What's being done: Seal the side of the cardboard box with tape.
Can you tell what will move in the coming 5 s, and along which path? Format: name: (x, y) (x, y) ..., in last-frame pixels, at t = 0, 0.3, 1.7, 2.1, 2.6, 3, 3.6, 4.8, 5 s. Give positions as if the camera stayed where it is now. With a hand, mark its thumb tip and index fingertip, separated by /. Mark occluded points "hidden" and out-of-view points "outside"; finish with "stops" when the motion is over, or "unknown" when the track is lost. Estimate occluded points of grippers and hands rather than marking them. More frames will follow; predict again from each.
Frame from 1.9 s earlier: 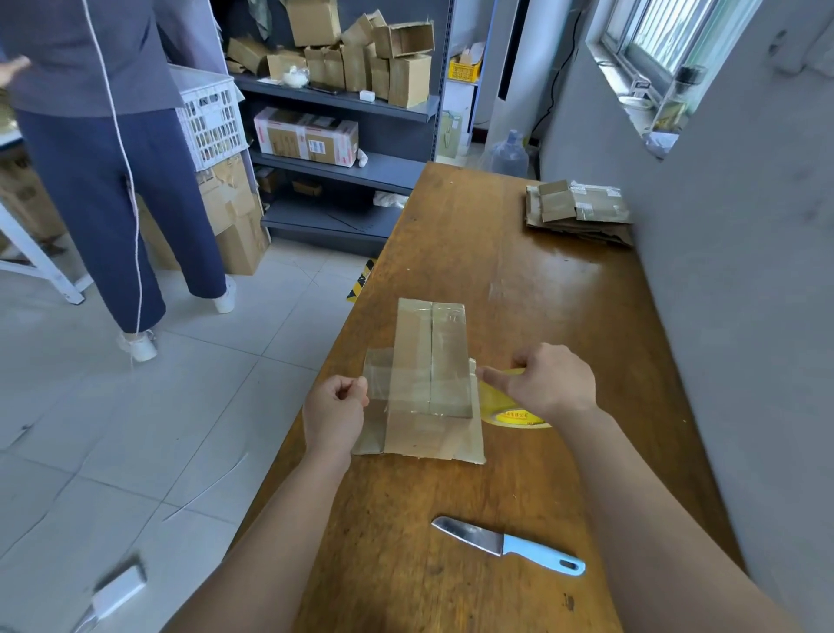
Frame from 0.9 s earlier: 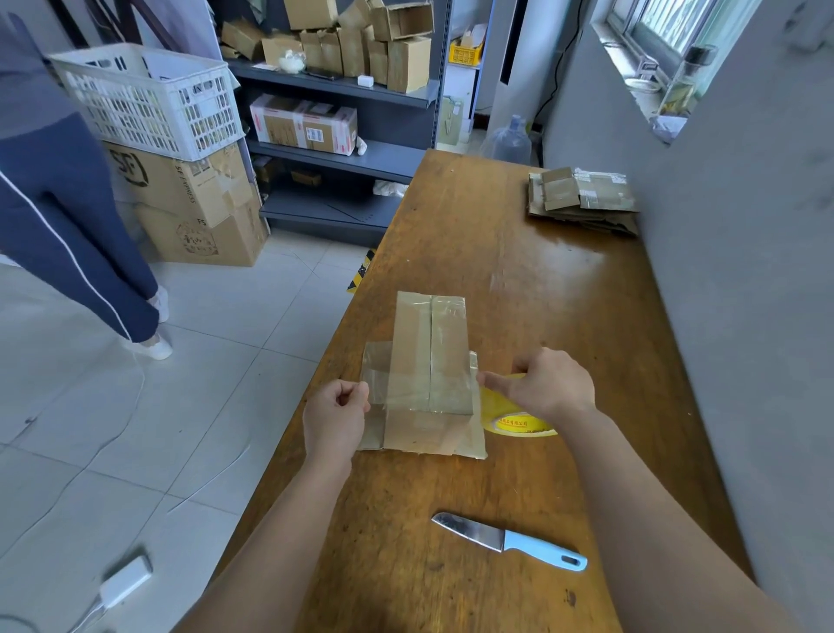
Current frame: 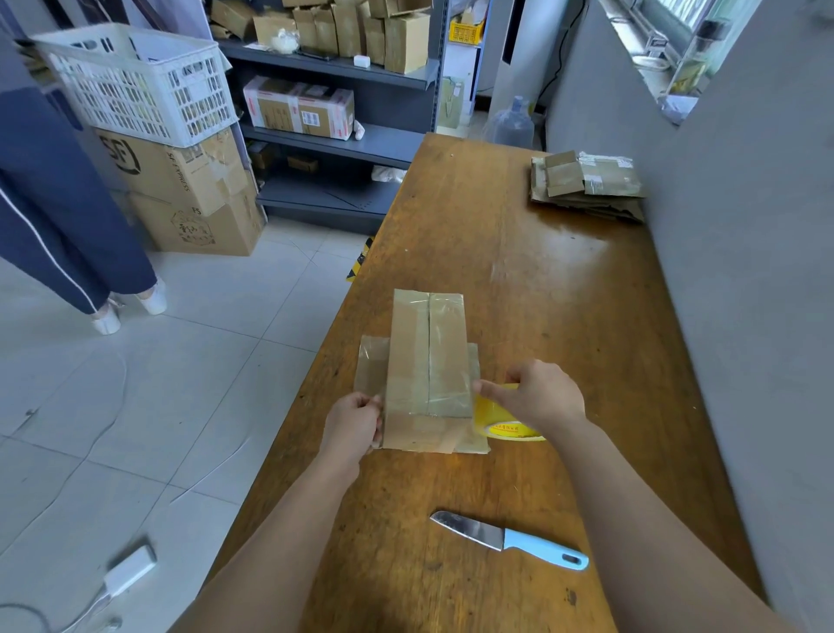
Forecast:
small cardboard box: (427, 373) (428, 373) (425, 362) (426, 362) (426, 362) (423, 359) (417, 360) (409, 357) (408, 355)
yellow tape roll: (508, 415) (508, 417) (460, 451) (450, 464) (409, 476) (400, 466) (396, 467) (352, 438) (343, 439)
blue-handled knife: (508, 539) (508, 539) (508, 539) (508, 539) (508, 539) (508, 539) (508, 539) (471, 492) (448, 435)
left hand: (378, 396)/(387, 409) (380, 400)/(384, 429) (432, 412)/(378, 340) (423, 395)/(378, 336) (395, 384)/(385, 336) (394, 387)/(382, 330) (374, 404)/(358, 344) (368, 391)/(337, 334) (359, 394)/(322, 355)
right hand: (472, 374)/(505, 375) (473, 374)/(504, 370) (435, 405)/(459, 430) (438, 412)/(446, 431) (391, 451)/(399, 434) (386, 441)/(390, 441) (387, 441)/(386, 442) (471, 493)/(470, 495) (430, 416)/(423, 417)

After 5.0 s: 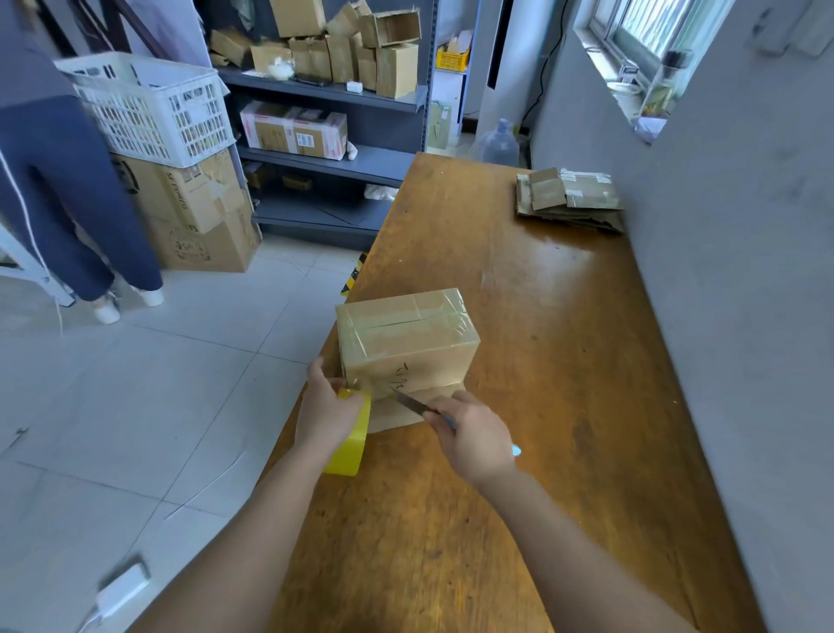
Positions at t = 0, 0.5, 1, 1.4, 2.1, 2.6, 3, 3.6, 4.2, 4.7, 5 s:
yellow tape roll: (345, 433) (355, 436) (372, 426) (368, 429) (368, 433) (363, 435) (362, 431) (363, 430) (362, 448) (359, 456) (356, 461)
blue-handled knife: (446, 420) (408, 361) (398, 362) (410, 357) (423, 370) (437, 416) (427, 476) (441, 478) stops
left hand: (360, 390)/(325, 356) (363, 378)/(348, 379) (372, 383)/(344, 348) (372, 383)/(348, 342) (376, 382)/(346, 341) (376, 385)/(348, 340) (363, 378)/(349, 339) (362, 378)/(349, 342) (360, 384)/(317, 369) (361, 392)/(324, 375) (356, 397)/(325, 379)
right hand: (428, 408)/(421, 410) (397, 364)/(402, 336) (393, 365)/(397, 321) (398, 346)/(411, 346) (426, 399)/(433, 397) (442, 412)/(435, 414) (414, 448)/(423, 443) (371, 370)/(369, 342) (368, 367)/(367, 338) (354, 365)/(368, 339) (366, 372)/(370, 341)

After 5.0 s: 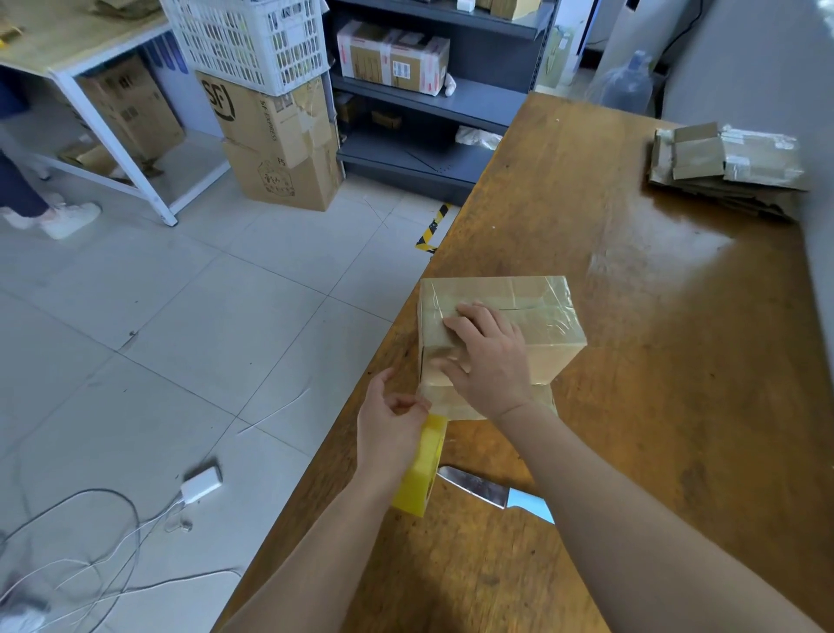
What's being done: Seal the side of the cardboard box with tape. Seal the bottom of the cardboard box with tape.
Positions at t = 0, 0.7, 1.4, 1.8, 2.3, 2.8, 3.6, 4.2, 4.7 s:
small cardboard box: (499, 339) (500, 337) (507, 342) (498, 339) (470, 329) (426, 423) (450, 422) (456, 441) (456, 441)
yellow tape roll: (418, 465) (425, 450) (509, 409) (577, 447) (567, 426) (527, 591) (553, 603) (561, 531) (523, 478)
left hand: (428, 393)/(395, 363) (429, 377)/(412, 354) (469, 344)/(473, 310) (495, 346)/(472, 306) (423, 292)/(401, 276) (406, 349)/(415, 315) (432, 388)/(418, 333) (461, 402)/(477, 403) (484, 396)/(475, 418)
right hand: (442, 362)/(451, 329) (454, 356)/(454, 313) (525, 375)/(532, 380) (575, 382)/(579, 388) (554, 384)/(565, 383) (500, 530)/(506, 523) (518, 521)/(526, 528) (518, 447)/(521, 457) (488, 414)/(507, 352)

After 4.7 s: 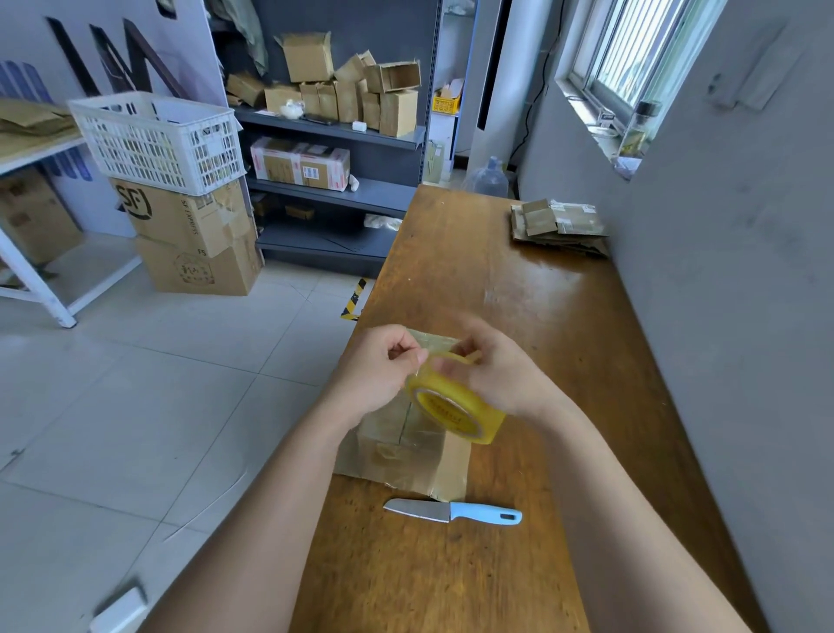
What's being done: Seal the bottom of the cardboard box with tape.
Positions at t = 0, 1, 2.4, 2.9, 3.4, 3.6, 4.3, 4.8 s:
small cardboard box: (408, 420) (408, 420) (408, 420) (408, 420) (408, 420) (408, 420) (418, 403) (420, 384)
yellow tape roll: (456, 398) (486, 433) (487, 467) (482, 467) (481, 473) (480, 473) (462, 473) (426, 459)
left hand: (423, 352)/(420, 366) (363, 362)/(360, 381) (338, 410)/(341, 425) (355, 397)/(337, 426) (360, 413)/(357, 438) (364, 417)/(372, 427) (383, 394)/(368, 385) (393, 399)/(372, 356)
right hand: (427, 359)/(432, 324) (457, 370)/(493, 405) (449, 408)/(474, 425) (445, 418)/(471, 423) (447, 423)/(470, 431) (449, 426)/(471, 436) (438, 421)/(458, 447) (412, 428)/(415, 441)

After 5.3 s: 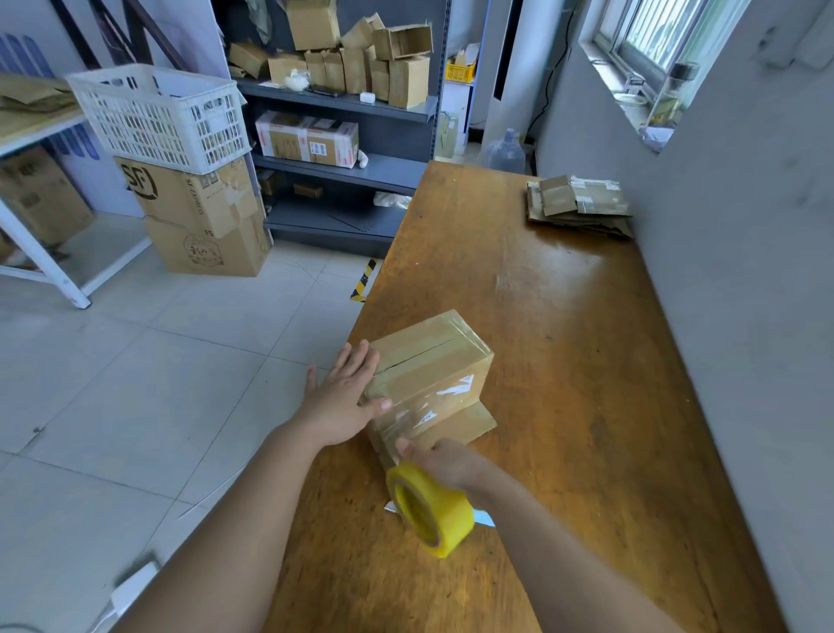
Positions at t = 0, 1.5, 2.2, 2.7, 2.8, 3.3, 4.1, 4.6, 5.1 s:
small cardboard box: (427, 381) (428, 364) (432, 370) (432, 371) (432, 368) (430, 365) stops
yellow tape roll: (429, 508) (406, 457) (391, 446) (393, 447) (393, 448) (392, 447) (391, 454) (390, 460) (385, 457)
blue-handled knife: (474, 517) (474, 517) (459, 521) (471, 420) (460, 405) (448, 376) (456, 473) stops
left hand: (388, 394)/(375, 345) (393, 400)/(361, 382) (403, 404)/(371, 357) (410, 406)/(369, 356) (410, 406)/(368, 356) (408, 407)/(367, 356) (417, 422)/(367, 351) (417, 435)/(373, 356) (418, 434)/(371, 355)
right hand: (395, 436)/(408, 458) (396, 431)/(391, 434) (470, 528)/(469, 506) (474, 412)/(482, 430) (456, 399)/(466, 412) (477, 400)/(462, 400) (411, 402)/(401, 404) (401, 411)/(398, 413) (410, 404)/(406, 410)

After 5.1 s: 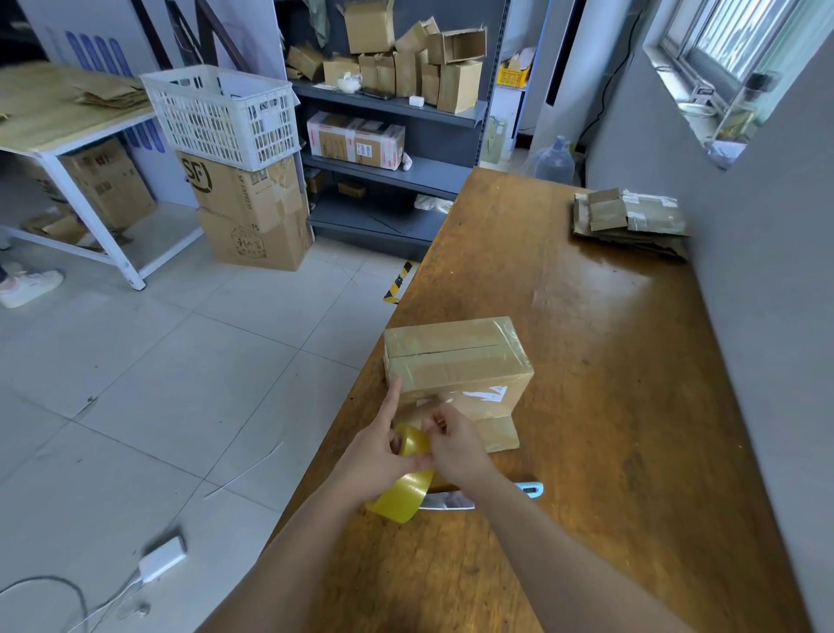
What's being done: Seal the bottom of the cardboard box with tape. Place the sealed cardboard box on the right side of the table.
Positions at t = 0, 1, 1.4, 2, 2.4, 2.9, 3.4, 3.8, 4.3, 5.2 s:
small cardboard box: (456, 378) (450, 382) (450, 384) (453, 378) (447, 368) (420, 304) (454, 325) (465, 358) (550, 403) (755, 481)
yellow tape roll: (401, 475) (387, 531) (368, 542) stops
left hand: (438, 454)/(396, 368) (376, 476)/(373, 482) (360, 453)/(365, 424) (402, 384)/(402, 345) (402, 376)/(391, 337) (351, 356)/(359, 356) (375, 385)/(384, 385) (417, 377)/(411, 375) (515, 364)/(486, 287) (707, 474)/(690, 425)
right hand: (432, 421)/(427, 429) (417, 393)/(421, 364) (419, 399)/(420, 375) (418, 396)/(427, 378) (460, 388)/(474, 349) (480, 351)/(490, 339) (492, 350)/(534, 373) (524, 410)/(541, 373) (630, 460)/(642, 417) outside

